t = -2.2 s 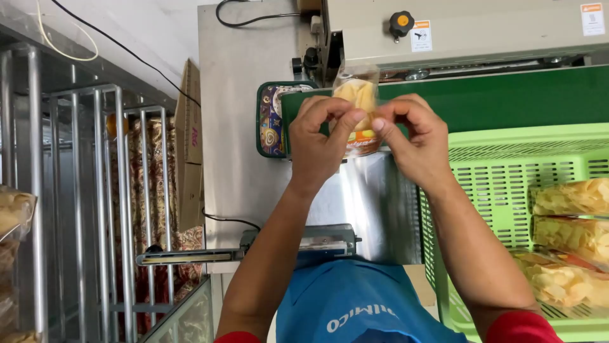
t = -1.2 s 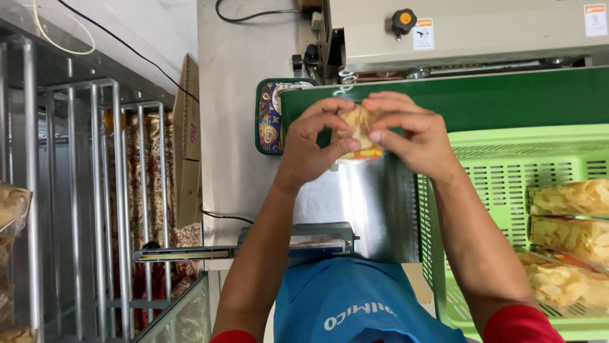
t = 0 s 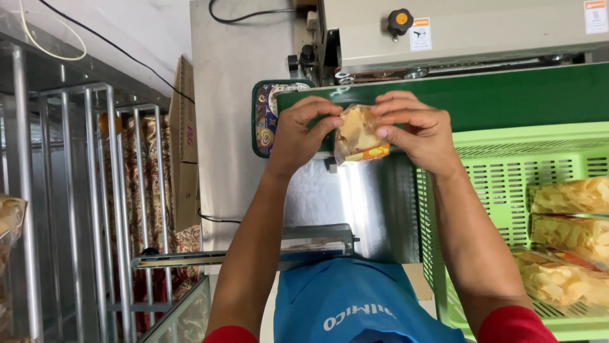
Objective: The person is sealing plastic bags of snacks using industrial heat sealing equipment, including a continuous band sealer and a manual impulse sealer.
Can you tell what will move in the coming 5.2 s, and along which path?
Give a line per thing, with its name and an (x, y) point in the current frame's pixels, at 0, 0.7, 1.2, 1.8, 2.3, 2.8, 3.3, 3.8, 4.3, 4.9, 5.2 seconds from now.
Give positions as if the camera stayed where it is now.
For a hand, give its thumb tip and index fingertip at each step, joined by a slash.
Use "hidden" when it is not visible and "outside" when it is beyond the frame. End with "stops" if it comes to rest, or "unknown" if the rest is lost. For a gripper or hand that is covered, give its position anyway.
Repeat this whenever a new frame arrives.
clear chip bag with orange label: (361, 133) (362, 131) (365, 128) (370, 128) (371, 123) (367, 127) (372, 132) (373, 140) (356, 201) (293, 201) (287, 211)
left hand: (343, 118)/(343, 110) (352, 112)/(351, 109) (356, 113)/(352, 108) (367, 116)/(359, 116) (366, 112)/(362, 105) (360, 116)/(360, 110) (364, 119)/(364, 113) (365, 125)/(364, 121) (350, 183)/(349, 177) (287, 230)/(287, 233) (286, 240)/(284, 242)
right hand: (374, 133)/(378, 122) (378, 124)/(383, 114) (375, 119)/(383, 110) (381, 121)/(394, 89) (384, 113)/(383, 102) (382, 115)/(383, 108) (390, 117)/(388, 117) (391, 123)/(393, 126) (375, 185)/(368, 180) (308, 228)/(308, 230) (302, 242)/(297, 242)

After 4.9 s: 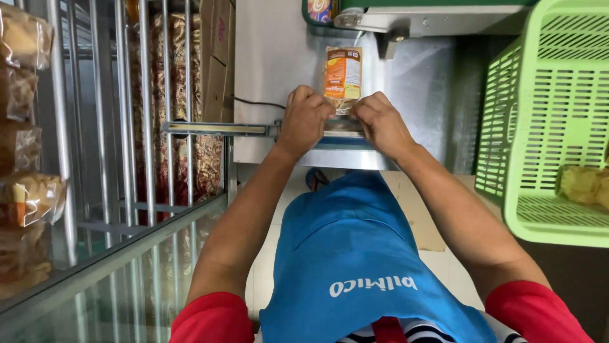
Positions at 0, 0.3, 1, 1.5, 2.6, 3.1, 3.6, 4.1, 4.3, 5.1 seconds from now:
clear chip bag with orange label: (343, 78) (333, 89) (319, 92) (317, 92) (312, 92) (314, 87) (317, 88) stops
blue-grey impulse sealer lever arm: (217, 129) (217, 129) (217, 129) (217, 129) (213, 129) (301, 139) (337, 131) stops
left hand: (332, 108)/(330, 117) (329, 124)/(324, 130) (307, 138)/(308, 138) (308, 150)/(309, 137) (314, 160)/(313, 145) (310, 163)/(317, 138) (316, 164)/(321, 139) stops
right hand: (354, 115)/(353, 118) (345, 128)/(339, 129) (326, 140)/(324, 138) (327, 142)/(324, 138) (242, 149)/(227, 124) (369, 121)/(353, 117) (367, 110)/(381, 124) (368, 106)/(381, 126) stops

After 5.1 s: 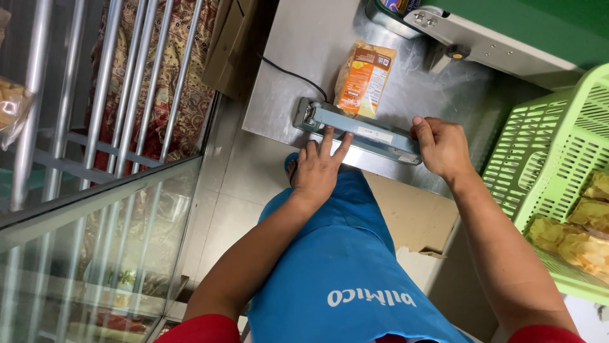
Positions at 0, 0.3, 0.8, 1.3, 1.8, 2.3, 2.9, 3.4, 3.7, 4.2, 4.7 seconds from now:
clear chip bag with orange label: (364, 79) (364, 80) (363, 80) (354, 71) (363, 79) (366, 83) (367, 82) (365, 79) (369, 46) outside outside
blue-grey impulse sealer lever arm: (367, 131) (368, 131) (370, 130) (350, 114) (238, 90) (243, 89) stops
left hand: (332, 158)/(350, 135) (331, 158)/(350, 135) (329, 159)/(349, 134) (325, 156)/(349, 132) (329, 160)/(344, 144) (351, 102)/(353, 72) (380, 85)/(341, 45) (379, 82)/(340, 47) (380, 50)/(358, 20) outside outside
right hand: (416, 116)/(415, 139) (419, 116)/(414, 138) (424, 118)/(419, 131) (477, 54)/(377, 44) (273, 114)/(263, 96) (360, 139)/(363, 131) (368, 135)/(362, 127) (364, 126)/(362, 122) (396, 118)/(384, 110) (412, 155)/(411, 153) (421, 176)/(419, 172)

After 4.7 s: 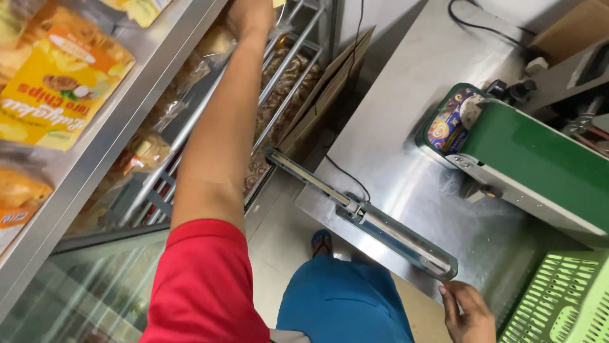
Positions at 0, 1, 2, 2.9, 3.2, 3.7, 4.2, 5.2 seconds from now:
clear chip bag with orange label: outside outside (531, 166) (503, 167) (502, 167) (505, 172) (478, 182) (486, 163)
right hand: (445, 290)/(443, 286) outside/(608, 338) outside (542, 178)/outside (538, 171)/outside (531, 183)/(607, 151) (527, 189)/(597, 153) (577, 190)/outside

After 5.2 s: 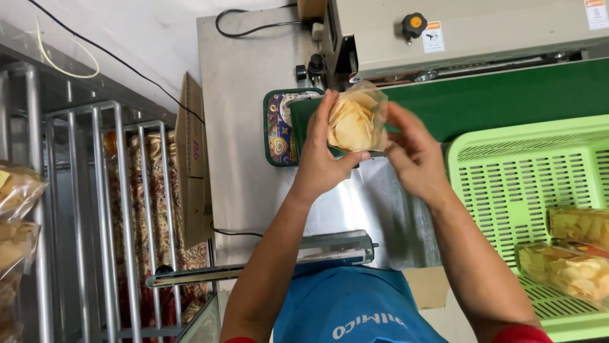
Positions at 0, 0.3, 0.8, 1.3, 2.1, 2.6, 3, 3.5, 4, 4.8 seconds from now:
clear chip bag with orange label: (357, 120) (364, 113) (361, 106) (363, 124) (365, 144) (369, 143) (371, 146) (376, 140) (379, 141) (385, 140)
left hand: (372, 155)/(330, 91) (371, 143)/(341, 100) (362, 124)/(352, 113) (362, 131)/(359, 132) (366, 148)/(361, 129) (365, 129)/(363, 116) (372, 132)/(370, 122) (370, 132)/(355, 131) (374, 129)/(370, 122) (380, 132)/(378, 134)
right hand: (388, 146)/(384, 105) (373, 148)/(387, 108) (380, 118)/(383, 105) (376, 127)/(374, 125) (373, 142)/(374, 134) (376, 141)/(380, 134) (378, 139)/(381, 131) (384, 130)/(388, 123) (385, 133)/(402, 102) (395, 133)/(398, 121)

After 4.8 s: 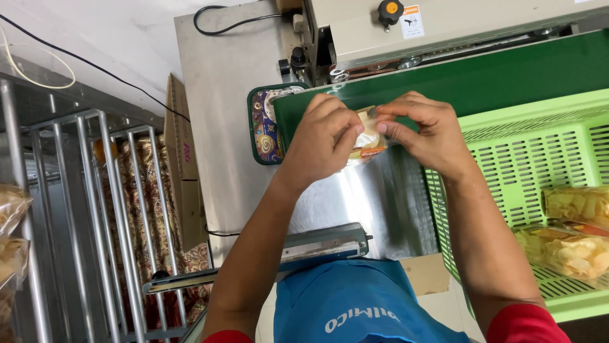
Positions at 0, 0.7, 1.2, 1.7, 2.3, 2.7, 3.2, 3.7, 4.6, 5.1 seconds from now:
clear chip bag with orange label: (366, 134) (362, 136) (367, 149) (326, 214) (291, 217) (285, 221) (281, 226) (281, 224) (276, 227) (285, 214)
left hand: (361, 127)/(359, 129) (352, 125)/(356, 124) (356, 141)/(354, 137) (316, 201)/(316, 200) (294, 242)/(291, 243) (284, 257)/(286, 254) (282, 269)/(283, 264) (287, 280)/(287, 267) (289, 275)/(292, 259) (294, 275)/(292, 263)
right hand: (377, 126)/(378, 114) (377, 121)/(375, 119) (381, 137)/(376, 138) (340, 199)/(334, 203) (312, 245)/(309, 249) (304, 259)/(301, 259) (304, 258)/(301, 257) (303, 260)/(301, 257) (266, 229)/(267, 204) (218, 280)/(202, 257)

